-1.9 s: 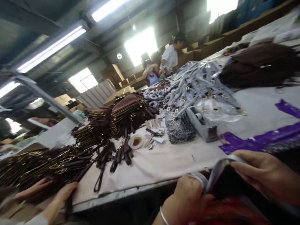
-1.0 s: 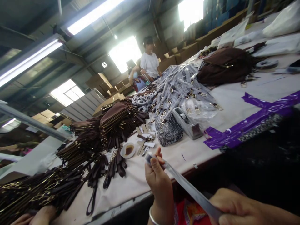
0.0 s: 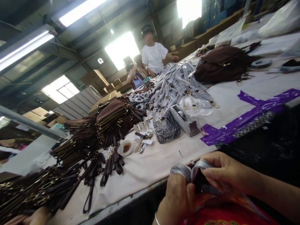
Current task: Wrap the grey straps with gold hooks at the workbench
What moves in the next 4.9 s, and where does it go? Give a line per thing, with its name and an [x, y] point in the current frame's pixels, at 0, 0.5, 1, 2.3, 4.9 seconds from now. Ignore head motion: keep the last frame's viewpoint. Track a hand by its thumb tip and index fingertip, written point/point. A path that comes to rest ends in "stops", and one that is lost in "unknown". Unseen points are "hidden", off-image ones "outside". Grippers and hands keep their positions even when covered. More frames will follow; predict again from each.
grey strap with gold hook: [188, 171] [191, 183] [165, 160] [198, 178] hidden
left hand: [191, 190]/[189, 178] [173, 174]/[190, 193] [146, 156]/[156, 155] [193, 183]/[194, 203] unknown
right hand: [202, 172]/[210, 179] [196, 169]/[201, 186] [187, 178]/[185, 182] [211, 174]/[192, 166] [151, 145]/[150, 148]

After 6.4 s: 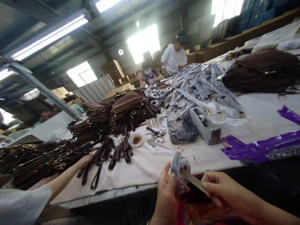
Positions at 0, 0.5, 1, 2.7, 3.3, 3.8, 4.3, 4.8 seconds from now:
grey strap with gold hook: [180, 171] [200, 176] [206, 214] hidden hidden [199, 185] [192, 177] [188, 177]
white and brown paper strip: [193, 180] [189, 174] hidden hidden hidden [197, 191] [195, 185] [190, 183]
left hand: [174, 173]/[174, 165] [200, 184]/[201, 189] outside unknown
right hand: [198, 182]/[207, 192] [211, 196]/[203, 197] unknown

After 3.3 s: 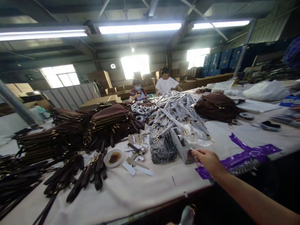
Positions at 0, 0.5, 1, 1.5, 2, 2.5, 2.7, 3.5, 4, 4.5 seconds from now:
grey strap with gold hook: hidden [178, 211] [171, 201] [167, 203] [171, 209] [171, 206] [171, 202] [176, 209] [182, 217] outside
white and brown paper strip: hidden [176, 219] [174, 211] [169, 210] [174, 215] [176, 216] [177, 216] [175, 212] [174, 210] [175, 218]
right hand: [191, 151]/[191, 154] [192, 160]/[198, 165] [174, 214]/outside [178, 221]/outside [175, 214]/[170, 191] [174, 214]/[173, 192] [175, 211]/[175, 190] [178, 211]/[177, 187] [187, 215]/[182, 191] [182, 223]/[171, 212]

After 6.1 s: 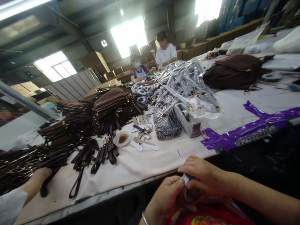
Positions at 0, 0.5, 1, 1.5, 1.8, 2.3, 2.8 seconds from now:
grey strap with gold hook: [188, 187] [182, 178] [177, 170] [171, 160] [171, 159] [172, 159] [175, 157]
white and brown paper strip: [186, 179] [179, 175] [173, 173] [169, 163] [171, 160] [173, 163] [173, 162]
right hand: [188, 183]/[180, 176] [189, 115]/[193, 121] [197, 127]/[198, 130] [187, 151]/[191, 157] [173, 165]/[180, 170] [172, 164]/[183, 169] [174, 167]/[177, 170]

